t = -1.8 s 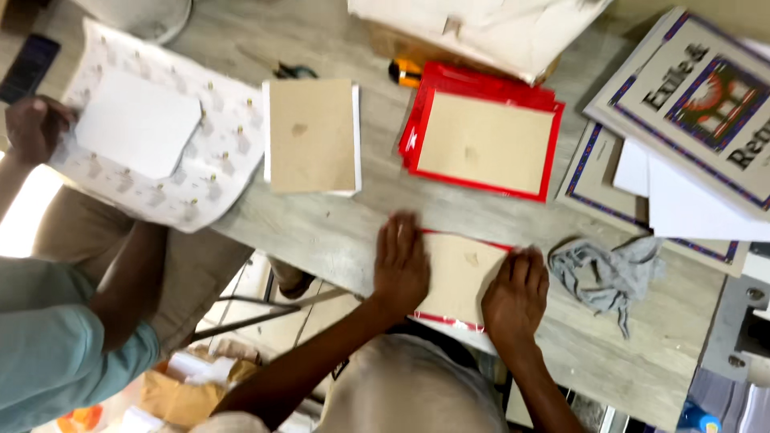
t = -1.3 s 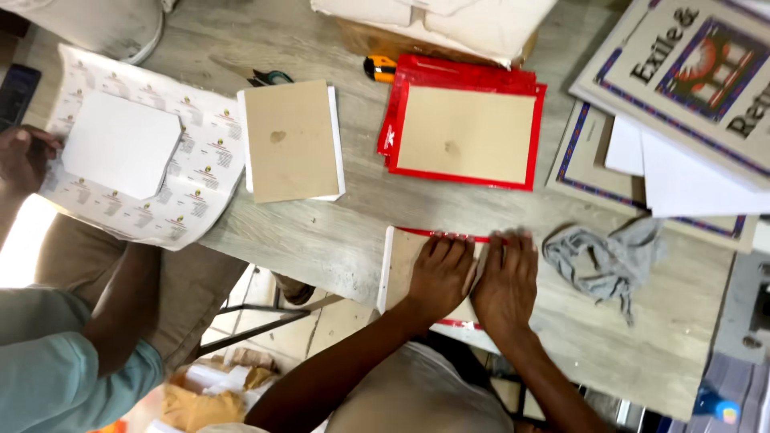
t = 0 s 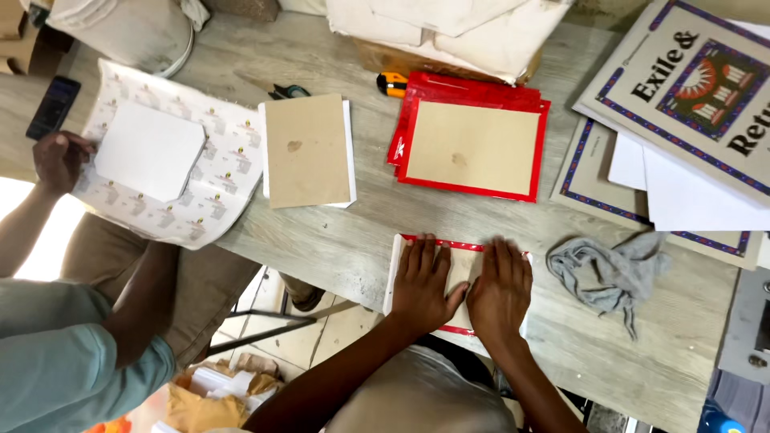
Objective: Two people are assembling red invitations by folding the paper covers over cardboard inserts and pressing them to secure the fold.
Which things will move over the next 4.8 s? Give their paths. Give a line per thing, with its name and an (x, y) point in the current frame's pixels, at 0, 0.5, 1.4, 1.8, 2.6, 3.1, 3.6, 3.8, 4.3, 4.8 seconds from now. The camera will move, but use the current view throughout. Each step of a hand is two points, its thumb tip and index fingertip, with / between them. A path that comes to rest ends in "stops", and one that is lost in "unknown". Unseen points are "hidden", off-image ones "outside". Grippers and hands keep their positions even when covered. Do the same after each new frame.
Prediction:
red invitation cover with cardboard insert: (458, 285) (459, 285) (462, 282) (466, 282) (460, 283) (454, 296) (451, 241) (453, 228) (463, 253) (463, 288)
grey cloth rag: (605, 272) (605, 272) (506, 222) (473, 212) (580, 254) (670, 290) (652, 333) stops
left hand: (470, 285)/(446, 247) (465, 282)/(432, 235) (466, 279)/(430, 239) (465, 280)/(427, 248) (463, 278)/(427, 237) (443, 272)/(428, 259) (404, 240)/(368, 253) (403, 235)/(378, 258) (408, 266)/(414, 269) (428, 305)/(432, 308)
right hand: (486, 271)/(489, 245) (481, 264)/(479, 243) (492, 246)/(493, 241) (431, 233)/(430, 236) (554, 258)/(554, 251) (652, 328)/(677, 314) (578, 311)/(573, 299) (477, 307)/(477, 326) (530, 249)/(514, 233) (507, 249)/(515, 242)

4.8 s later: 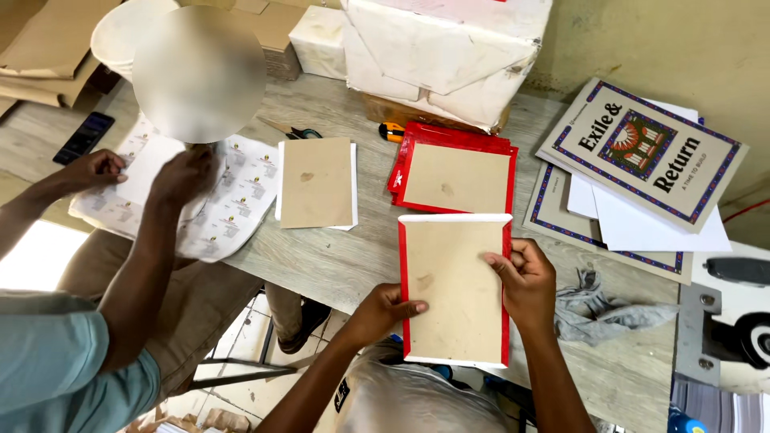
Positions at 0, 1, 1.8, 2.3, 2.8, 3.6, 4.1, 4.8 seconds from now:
red invitation cover with cardboard insert: (455, 290) (480, 311) (484, 326) (492, 330) (486, 328) (436, 313) (414, 302) (405, 298)
left hand: (424, 306)/(427, 310) (481, 255)/(465, 256) (473, 261)/(468, 263) (473, 262)/(466, 268) (483, 262)/(478, 271) (436, 280)/(424, 303) (415, 267)/(409, 297) (397, 252)/(399, 276)
right hand: (490, 254)/(497, 249) (488, 263)/(477, 278) (492, 274)/(483, 291) (489, 284)/(483, 301) (493, 285)/(484, 302) (440, 279)/(428, 259) (420, 263)/(429, 266) (406, 253)/(408, 258)

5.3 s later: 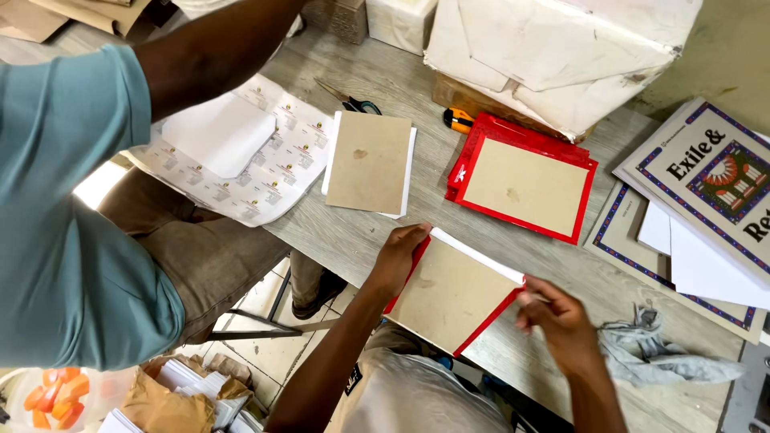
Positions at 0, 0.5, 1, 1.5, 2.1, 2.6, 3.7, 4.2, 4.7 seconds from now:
red invitation cover with cardboard insert: (454, 292) (456, 298) (473, 306) (475, 305) (477, 301) (473, 305) (474, 307) (476, 307) (492, 305)
grey cloth rag: (654, 354) (654, 354) (654, 354) (654, 354) (654, 354) (525, 269) (506, 235) (602, 323) (637, 373)
left hand: (429, 221)/(425, 252) (433, 235)/(431, 251) (458, 251)/(465, 235) (475, 268)/(474, 253) (492, 274)/(493, 249) (491, 277)/(482, 256) (473, 270)/(474, 264) (428, 308)/(421, 320) (433, 304)/(433, 310)
right hand: (523, 299)/(523, 278) (526, 289)/(510, 284) (528, 261)/(522, 256) (492, 266)/(510, 258) (565, 303)/(570, 302) (479, 249)/(482, 254) (461, 246)/(464, 251) (588, 308)/(587, 319) (448, 309)/(437, 286)

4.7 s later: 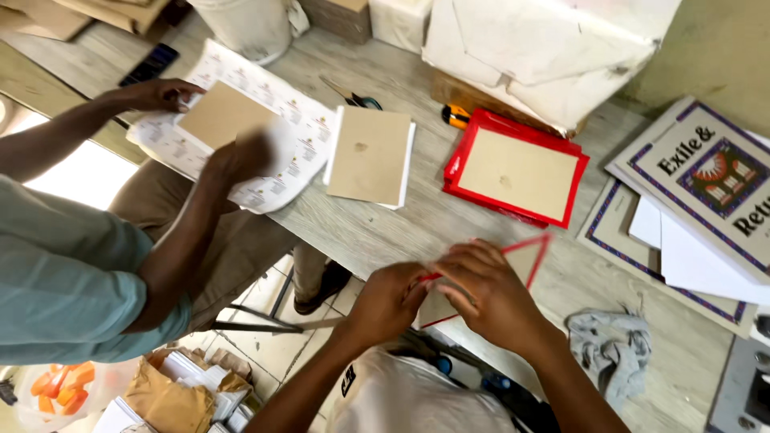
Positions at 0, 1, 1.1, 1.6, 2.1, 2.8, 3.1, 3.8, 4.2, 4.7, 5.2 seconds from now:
red invitation cover with cardboard insert: (481, 284) (486, 330) (488, 330) (498, 334) (514, 338) (517, 331) (504, 302) (461, 290) (458, 286) (440, 292) (432, 278)
left hand: (426, 283)/(425, 289) (464, 259)/(476, 252) (467, 260)/(475, 254) (477, 256)/(475, 253) (476, 276)/(479, 279) (504, 267)/(524, 252) (446, 252)/(468, 238) (463, 260)/(445, 281) (450, 244)/(441, 270) (445, 242)/(440, 264) (409, 225)/(406, 242)
right hand: (439, 287)/(429, 265) (478, 272)/(470, 265) (479, 273)/(471, 266) (490, 277)/(479, 267) (495, 289)/(482, 278) (513, 289)/(504, 281) (559, 281)/(554, 274) (459, 256)/(460, 261) (456, 243)/(465, 246) (454, 237)/(468, 250) (502, 231)/(492, 207)

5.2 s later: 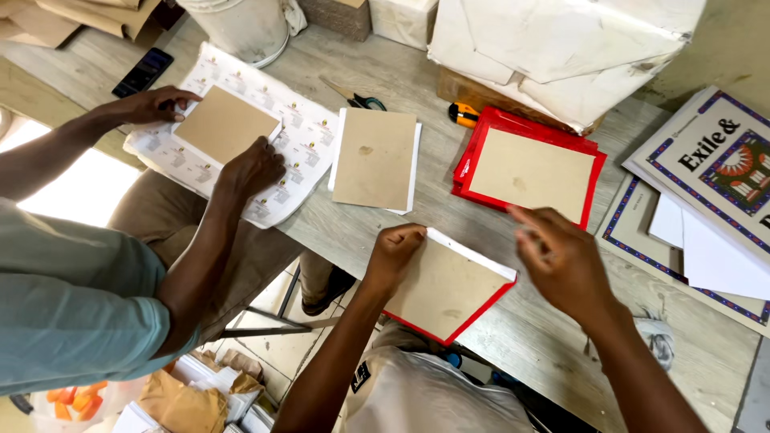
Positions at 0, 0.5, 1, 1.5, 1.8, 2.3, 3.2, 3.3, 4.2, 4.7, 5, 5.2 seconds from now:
red invitation cover with cardboard insert: (446, 286) (449, 293) (461, 305) (472, 295) (477, 294) (475, 299) (481, 295) (478, 293) (479, 291) (477, 295) stops
grey cloth rag: (647, 342) (647, 342) (647, 342) (647, 342) (647, 342) (647, 342) (647, 342) (647, 342) (551, 240) (602, 272) (567, 254) (549, 240)
left hand: (421, 231)/(418, 250) (424, 233)/(420, 250) (434, 245)/(441, 250) (453, 235)/(456, 234) (458, 236)/(454, 232) (467, 255)/(468, 241) (488, 266)/(498, 245) (484, 268)/(494, 243) (486, 265)/(491, 248) (483, 267)/(475, 232) (483, 270)/(466, 236) (480, 268)/(465, 238)
right hand: (521, 239)/(510, 214) (501, 293)/(493, 284) (525, 286)/(516, 277) (522, 252)/(521, 244) (524, 247)/(520, 243) (503, 263)/(514, 244) (511, 282)/(503, 270) (557, 304)/(555, 289) (503, 250)/(512, 258) (569, 300)/(565, 284) (513, 248)/(510, 249) (489, 244)/(496, 250)

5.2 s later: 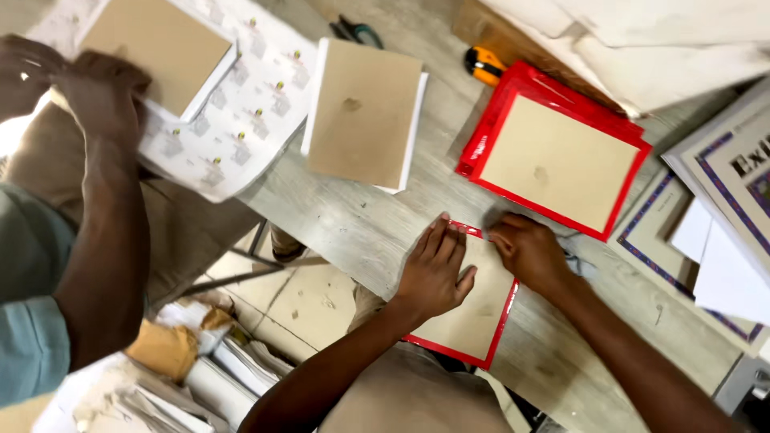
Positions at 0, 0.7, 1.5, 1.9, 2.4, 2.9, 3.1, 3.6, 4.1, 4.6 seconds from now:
red invitation cover with cardboard insert: (464, 295) (465, 292) (461, 294) (443, 315) (567, 212) (555, 171) (559, 168) (555, 170) (554, 167) (561, 162)
grey cloth rag: (562, 253) (517, 224) (659, 339) stops
left hand: (476, 268)/(463, 231) (475, 265)/(457, 234) (411, 327)/(418, 331) (374, 319)/(377, 337) (457, 209)/(471, 193) (484, 192)/(469, 196) (487, 187)/(473, 198) (490, 193)/(467, 208) (486, 191)/(462, 190) (509, 154)/(495, 106)
right hand: (488, 236)/(495, 243) (456, 224)/(452, 230) (540, 248)/(537, 285) (512, 279)/(509, 301) (686, 229)/(677, 195) (608, 203)/(621, 202) (611, 197)/(631, 192) (613, 189)/(635, 183) (609, 193)/(630, 193) (611, 185)/(633, 187)

